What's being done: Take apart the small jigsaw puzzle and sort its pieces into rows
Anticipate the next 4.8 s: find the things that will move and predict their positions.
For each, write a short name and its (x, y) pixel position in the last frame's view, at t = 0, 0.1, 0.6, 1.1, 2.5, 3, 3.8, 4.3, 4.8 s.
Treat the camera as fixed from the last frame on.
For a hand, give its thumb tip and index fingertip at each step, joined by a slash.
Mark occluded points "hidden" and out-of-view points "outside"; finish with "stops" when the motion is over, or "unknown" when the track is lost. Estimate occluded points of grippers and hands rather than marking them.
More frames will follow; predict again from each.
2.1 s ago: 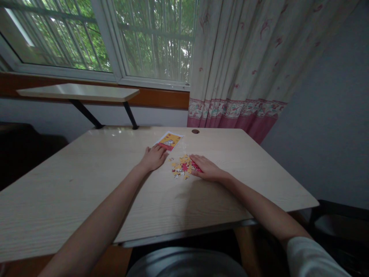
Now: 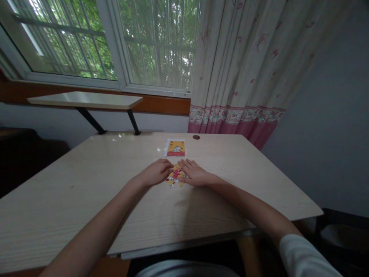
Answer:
pile of jigsaw pieces: (176, 175) (178, 175) (186, 175) (187, 174) (183, 173) stops
yellow jigsaw piece: hidden hidden hidden hidden (187, 168) (186, 166) (204, 153) (202, 154) (202, 161)
left hand: (173, 169)/(174, 170) (174, 171)/(175, 170) (180, 185)/(182, 175) (179, 179)/(182, 171) (186, 171)/(184, 170) (184, 170)/(185, 166) (178, 169)/(179, 169) stops
right hand: (178, 180)/(179, 163) (181, 178)/(180, 162) (192, 183)/(188, 170) (196, 171)/(193, 167) (188, 168)/(189, 167) (188, 168)/(187, 165) (206, 158)/(205, 152) (205, 159)/(203, 153) (205, 163)/(203, 159)

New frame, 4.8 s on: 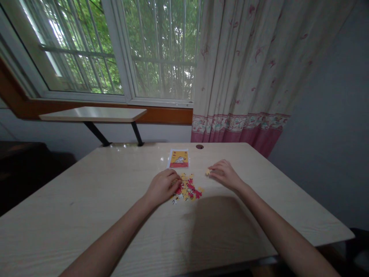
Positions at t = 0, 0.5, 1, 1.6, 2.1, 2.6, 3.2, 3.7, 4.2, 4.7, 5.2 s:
yellow jigsaw piece: hidden hidden hidden hidden hidden (192, 186) (192, 183) (202, 172) (209, 167) (221, 174) (220, 174)
left hand: (179, 181)/(180, 181) (179, 180)/(180, 180) (179, 181)/(179, 182) (182, 183)/(182, 184) (183, 185)/(183, 187) (189, 186)/(190, 188) (188, 183)/(187, 186) (184, 178)/(183, 183) (173, 178)/(172, 182) stops
right hand: (210, 175)/(209, 170) (212, 177)/(210, 174) (212, 175)/(211, 174) (201, 193)/(198, 190) (197, 194)/(197, 190) (191, 193)/(193, 184) (191, 191)/(191, 179) (204, 175)/(202, 170) (210, 170)/(208, 165) (223, 176)/(221, 173) (221, 175)/(220, 173)

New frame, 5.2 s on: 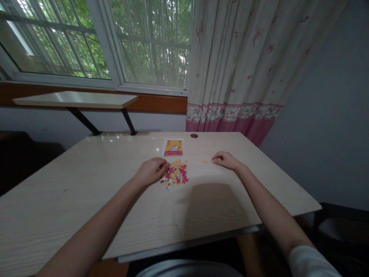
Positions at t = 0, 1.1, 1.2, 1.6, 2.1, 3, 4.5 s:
red jigsaw piece: hidden (184, 169) (184, 168) (184, 169) (184, 170) (186, 165) (194, 144)
left hand: (168, 166)/(166, 169) (183, 173)/(183, 171) (183, 173)/(183, 172) (182, 173)/(182, 172) (181, 176)/(183, 174) (180, 171)/(181, 161) (167, 166)/(168, 168)
right hand: (213, 162)/(212, 161) (187, 173)/(184, 170) (187, 174)/(184, 171) (187, 174)/(185, 173) (187, 174)/(187, 173) (190, 168)/(190, 163) (195, 145)/(196, 143)

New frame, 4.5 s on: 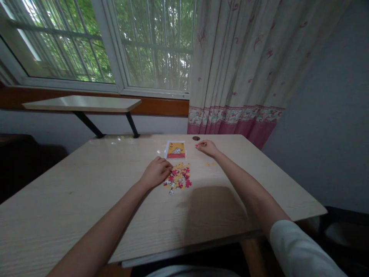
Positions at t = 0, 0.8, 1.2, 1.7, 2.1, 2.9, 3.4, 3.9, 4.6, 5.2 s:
red jigsaw piece: hidden hidden hidden hidden hidden (185, 171) (186, 171) (186, 171) (190, 165) (203, 152)
left hand: (170, 168)/(171, 170) (171, 168)/(171, 170) (171, 169)/(171, 170) (171, 169)/(172, 171) (171, 169)/(172, 171) (184, 176)/(184, 179) (186, 172)/(185, 175) (184, 171)/(184, 173) (184, 169)/(185, 172) (189, 192)/(188, 186)
right hand: (197, 148)/(198, 146) (196, 147)/(196, 145) (197, 147)/(198, 146) (196, 145)/(197, 145) (195, 148)/(195, 148) (188, 175)/(187, 174) (188, 176)/(186, 174) (187, 176)/(186, 168) (191, 169)/(191, 163) (204, 156)/(205, 150)

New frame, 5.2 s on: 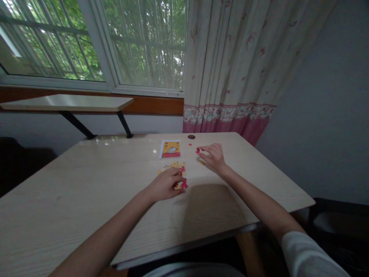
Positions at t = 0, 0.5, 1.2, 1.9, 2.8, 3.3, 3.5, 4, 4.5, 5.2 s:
red jigsaw piece: (198, 151) (199, 149) (196, 144) stops
red jigsaw piece: hidden hidden hidden hidden (183, 183) (184, 182) (184, 176) (183, 172) (190, 163) (200, 153)
left hand: (185, 191)/(184, 185) (182, 186)/(182, 182) (183, 186)/(181, 183) (182, 185)/(178, 186) (181, 185)/(182, 185) (184, 184)/(184, 183) (184, 181)/(184, 176) (182, 174)/(182, 171) (182, 178)/(182, 176) (182, 185)/(184, 184)
right hand: (199, 154)/(200, 149) (200, 153)/(200, 147) (196, 145)/(196, 143) (195, 145)/(196, 143) (187, 184)/(185, 181) (188, 185)/(185, 180) (187, 180)/(186, 174) (187, 175)/(187, 169) (194, 166)/(193, 162) (203, 156)/(202, 152)

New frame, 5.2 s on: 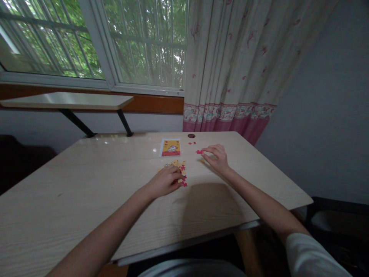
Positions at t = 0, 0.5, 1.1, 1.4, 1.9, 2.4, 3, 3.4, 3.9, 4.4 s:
red jigsaw piece: (199, 152) (202, 148) (200, 142) stops
red jigsaw piece: hidden hidden hidden hidden hidden (186, 178) (183, 165) stops
left hand: (182, 183)/(183, 182) (184, 180)/(181, 179) (186, 179)/(184, 180) (185, 179)/(187, 180) (186, 178)/(186, 178) (186, 178)/(187, 178) (183, 168)/(185, 166) stops
right hand: (202, 155)/(201, 151) (205, 150)/(205, 147) (202, 143)/(203, 142) (203, 143)/(203, 142) (202, 143)/(200, 143) (201, 146)/(200, 145) (192, 165)/(190, 165) (186, 172)/(186, 165) stops

